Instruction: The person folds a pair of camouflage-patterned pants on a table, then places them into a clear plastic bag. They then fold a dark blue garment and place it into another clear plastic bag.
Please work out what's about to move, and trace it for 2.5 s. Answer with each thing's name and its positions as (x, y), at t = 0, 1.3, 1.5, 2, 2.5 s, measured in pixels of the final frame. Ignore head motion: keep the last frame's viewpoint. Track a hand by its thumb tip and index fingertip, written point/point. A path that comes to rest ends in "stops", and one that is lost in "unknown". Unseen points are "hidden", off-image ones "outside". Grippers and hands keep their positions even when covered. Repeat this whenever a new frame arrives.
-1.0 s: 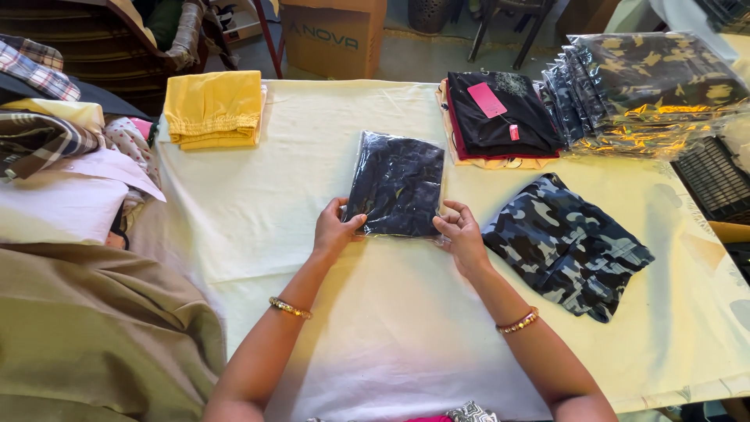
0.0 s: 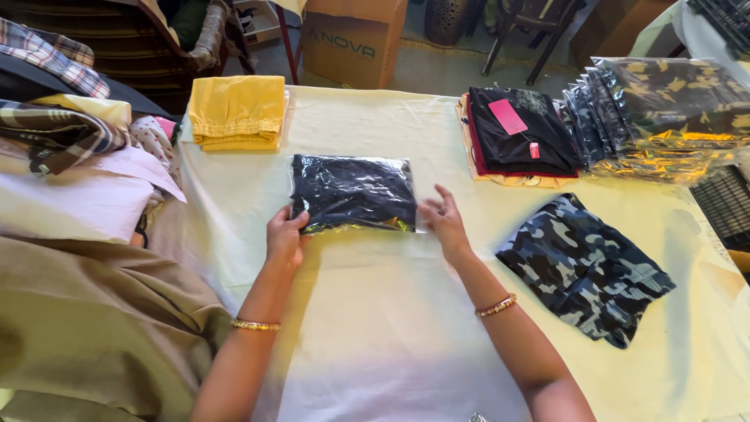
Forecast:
dark blue garment in clear plastic bag: (353, 193) (342, 127) (343, 125) (339, 119) (337, 116)
left hand: (309, 213)/(302, 202) (310, 146)/(299, 139) (309, 145)/(297, 141) (309, 157)/(282, 142) (309, 155)/(284, 140)
right hand: (419, 206)/(436, 185) (384, 152)/(395, 123) (384, 148)/(397, 119) (355, 161)/(362, 129) (367, 171)/(370, 143)

